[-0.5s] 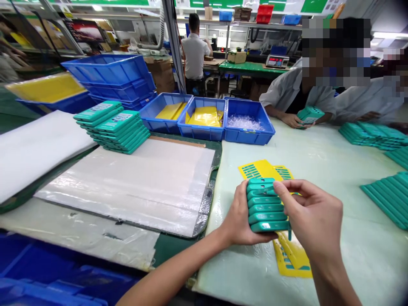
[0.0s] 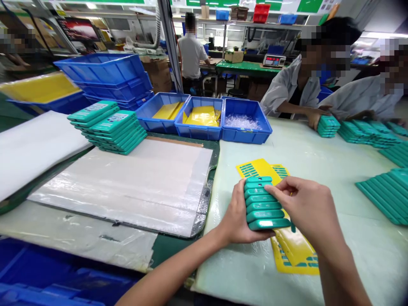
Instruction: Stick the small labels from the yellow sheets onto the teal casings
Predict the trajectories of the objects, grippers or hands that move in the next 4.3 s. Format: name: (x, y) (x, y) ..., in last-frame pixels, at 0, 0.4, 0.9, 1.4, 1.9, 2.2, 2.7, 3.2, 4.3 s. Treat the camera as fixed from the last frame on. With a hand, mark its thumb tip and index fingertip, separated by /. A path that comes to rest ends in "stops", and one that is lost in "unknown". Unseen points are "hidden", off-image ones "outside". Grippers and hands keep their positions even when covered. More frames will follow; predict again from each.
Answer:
yellow label sheet: (282, 207) (282, 207) (282, 207) (282, 207) (282, 207) (286, 207) (289, 215) stops
small teal label: (293, 226) (289, 183) (261, 182) hidden hidden hidden hidden hidden hidden
right hand: (267, 185)/(276, 196) (297, 179)/(300, 178) (264, 180)/(266, 179) (278, 171)/(280, 165) (279, 210)/(277, 204) (281, 210)/(281, 216) (265, 171)/(268, 167) (259, 174)/(260, 171) (266, 165)/(265, 168)

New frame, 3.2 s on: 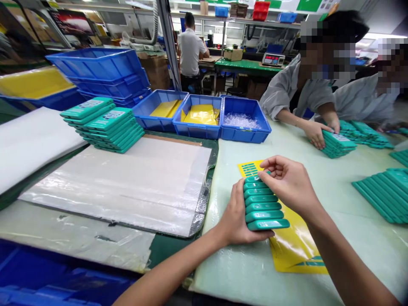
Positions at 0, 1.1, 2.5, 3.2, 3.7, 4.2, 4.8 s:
right hand: (259, 173)/(260, 170) (266, 164)/(265, 167) (270, 180)/(272, 187) (262, 185)/(263, 189) (262, 194)/(265, 203) (267, 200)/(269, 206) (283, 194)/(290, 203)

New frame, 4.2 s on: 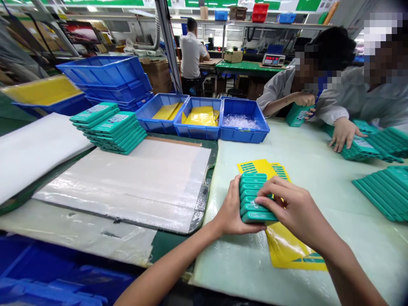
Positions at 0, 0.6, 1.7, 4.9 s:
right hand: (262, 196)/(264, 202) (278, 191)/(284, 199) (282, 201)/(284, 209) unknown

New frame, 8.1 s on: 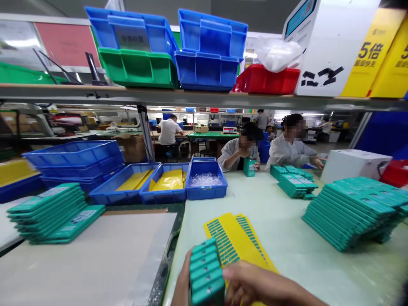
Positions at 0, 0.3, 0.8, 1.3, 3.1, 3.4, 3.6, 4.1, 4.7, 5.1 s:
stack of teal casings: (206, 272) (211, 277) (211, 284) (212, 289) hidden (217, 285) (206, 285) (210, 276) (216, 280) (217, 283)
single teal casing: (78, 221) (78, 221) (78, 221) (78, 221) (94, 229) (174, 238) (207, 258) hidden hidden hidden
yellow label sheet: (239, 251) (239, 251) (239, 251) (239, 251) (239, 251) (239, 251) (239, 251) (239, 251) (239, 251) (254, 262)
left hand: (212, 305)/(200, 250) (198, 302)/(205, 246) (209, 272)/(207, 245) (206, 269)/(207, 245) (116, 232)/(111, 227) (162, 234)/(167, 233) (191, 250)/(205, 254) (199, 239)/(208, 238) outside/(198, 249) outside/(199, 249)
right hand: (218, 282)/(213, 289) outside/(220, 268) outside outside/(225, 262) unknown

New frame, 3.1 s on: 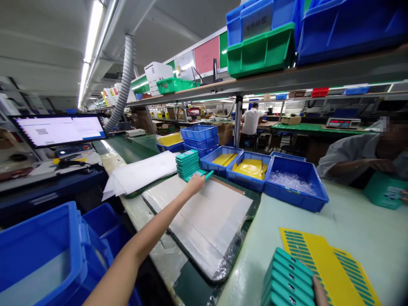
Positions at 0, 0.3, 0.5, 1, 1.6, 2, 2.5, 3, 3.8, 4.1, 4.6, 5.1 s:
stack of teal casings: hidden (289, 286) (276, 274) (286, 272) (301, 286) (299, 290) (299, 293) (299, 300) (305, 301) (307, 303) stops
single teal casing: (203, 176) (254, 212) (291, 255) hidden hidden hidden hidden hidden hidden hidden hidden hidden
yellow label sheet: (319, 265) (319, 265) (319, 265) (319, 265) (319, 265) outside outside (372, 295) (356, 296) stops
small teal label: hidden hidden hidden hidden hidden hidden hidden outside (311, 255) (297, 252) (296, 253) hidden
small teal label: hidden hidden hidden hidden hidden hidden hidden hidden (326, 287) (308, 283) (307, 285) (326, 277)
left hand: (212, 184)/(210, 179) (244, 203)/(247, 205) (271, 234)/(285, 249) (283, 230)/(289, 236) outside/(279, 238) outside/(279, 240) outside/(279, 242) outside/(278, 246) outside/(282, 248) outside/(283, 248) outside/(284, 248) outside/(286, 250)

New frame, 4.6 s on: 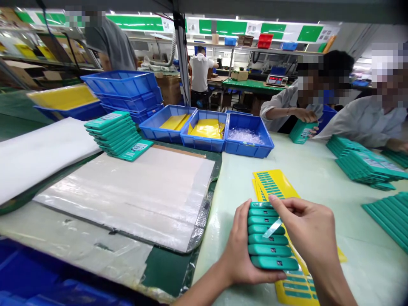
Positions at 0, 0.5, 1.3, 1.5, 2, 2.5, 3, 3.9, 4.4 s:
small teal label: (273, 228) (286, 216) (266, 209) (263, 210) hidden hidden hidden hidden hidden
left hand: (286, 289)/(248, 201) (287, 292)/(250, 203) (285, 289)/(249, 201) (285, 286)/(249, 200) (285, 283)/(248, 199) (284, 284)/(248, 199) (286, 283)/(250, 200) (281, 279)/(246, 199) (279, 286)/(245, 200)
right hand: (269, 196)/(270, 210) (276, 197)/(288, 207) (271, 205)/(275, 206) (269, 205)/(271, 205) (273, 200)/(270, 194) (264, 205)/(260, 200) (259, 205)/(258, 205) (281, 204)/(281, 204) (277, 204)/(282, 206)

